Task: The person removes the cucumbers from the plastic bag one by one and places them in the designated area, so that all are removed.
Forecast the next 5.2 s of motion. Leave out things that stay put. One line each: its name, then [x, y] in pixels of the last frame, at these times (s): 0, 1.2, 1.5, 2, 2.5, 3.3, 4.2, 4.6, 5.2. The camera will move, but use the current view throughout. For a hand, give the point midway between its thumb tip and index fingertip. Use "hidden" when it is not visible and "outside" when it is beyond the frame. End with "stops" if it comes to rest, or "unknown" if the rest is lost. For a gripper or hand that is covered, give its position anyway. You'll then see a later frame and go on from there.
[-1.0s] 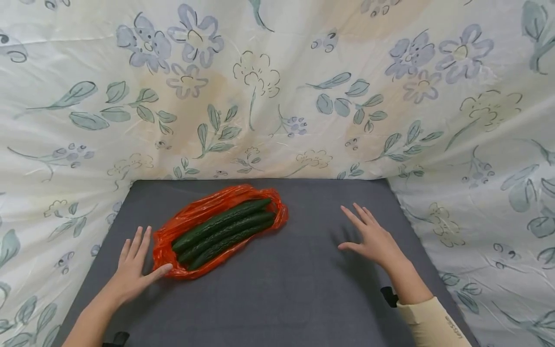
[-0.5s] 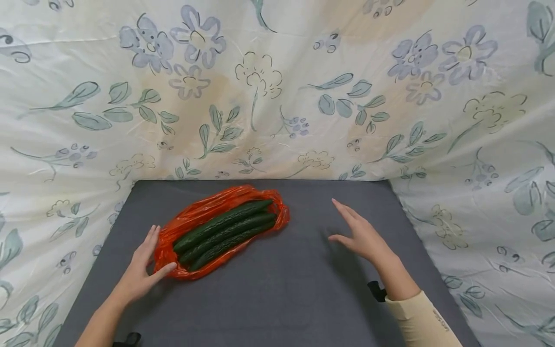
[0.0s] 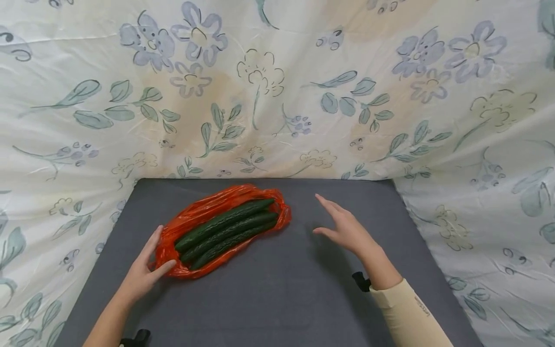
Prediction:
right hand: [317, 214] [264, 209] [255, 207] [244, 207] [235, 212] [233, 217] [227, 216] [226, 214] [235, 207]

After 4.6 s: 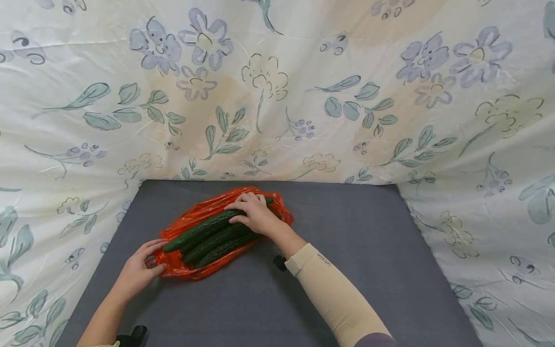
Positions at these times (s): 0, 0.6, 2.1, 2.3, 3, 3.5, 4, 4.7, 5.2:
slender dark green cucumber: [218, 220] [227, 211] [262, 202] [265, 201] [274, 199] [283, 198] [292, 197] [304, 197] [313, 195]
right hand: [228, 216] [238, 209] [272, 201] [275, 200] [284, 199] [291, 198] [301, 198] [312, 198] [323, 195]

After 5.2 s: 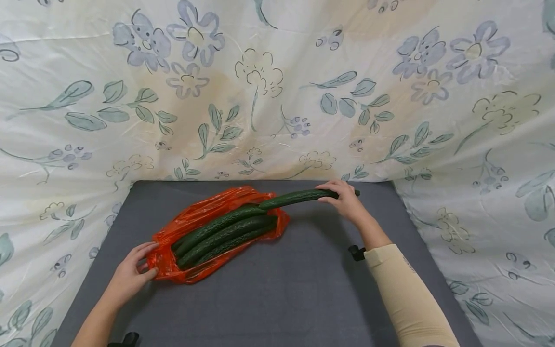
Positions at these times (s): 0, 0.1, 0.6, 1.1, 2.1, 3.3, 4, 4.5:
slender dark green cucumber: [310, 195] [312, 195] [319, 194] [325, 194] [341, 193] [341, 196] stops
right hand: [320, 194] [322, 195] [328, 194] [336, 194] [350, 193] [348, 196] stops

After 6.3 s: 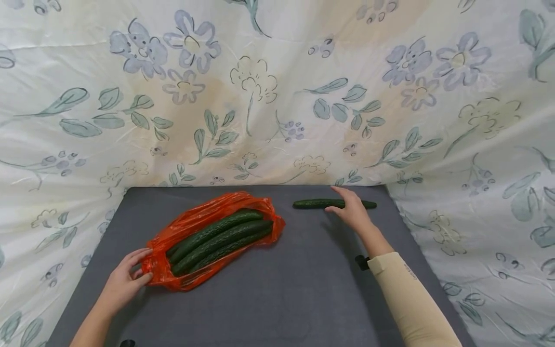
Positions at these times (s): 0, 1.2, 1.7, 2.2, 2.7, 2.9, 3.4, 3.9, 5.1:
right hand: [331, 198] [312, 198] [305, 199] [295, 202] [280, 203] [273, 204] [259, 211] [243, 220] [235, 234]

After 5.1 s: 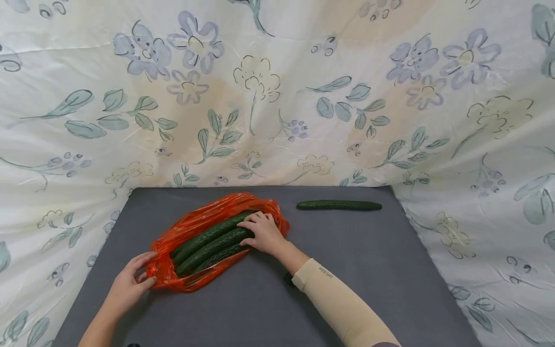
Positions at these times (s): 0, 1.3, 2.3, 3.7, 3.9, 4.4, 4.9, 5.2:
thick dark green cucumber: [223, 241] [220, 234] [222, 227] [266, 205] [273, 204] [288, 202] [302, 201] [313, 200]
right hand: [239, 234] [235, 232] [241, 221] [287, 204] [292, 204] [306, 203] [319, 202] [327, 202]

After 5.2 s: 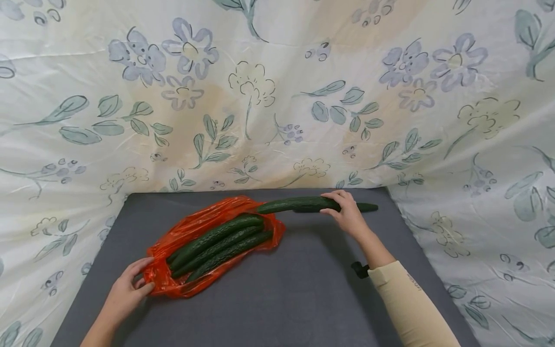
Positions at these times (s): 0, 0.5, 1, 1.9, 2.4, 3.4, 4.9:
thick dark green cucumber: [310, 202] [324, 201] [333, 207] [337, 212] stops
right hand: [323, 204] [338, 203] [346, 208] [351, 215] [349, 214] [344, 206] [302, 202]

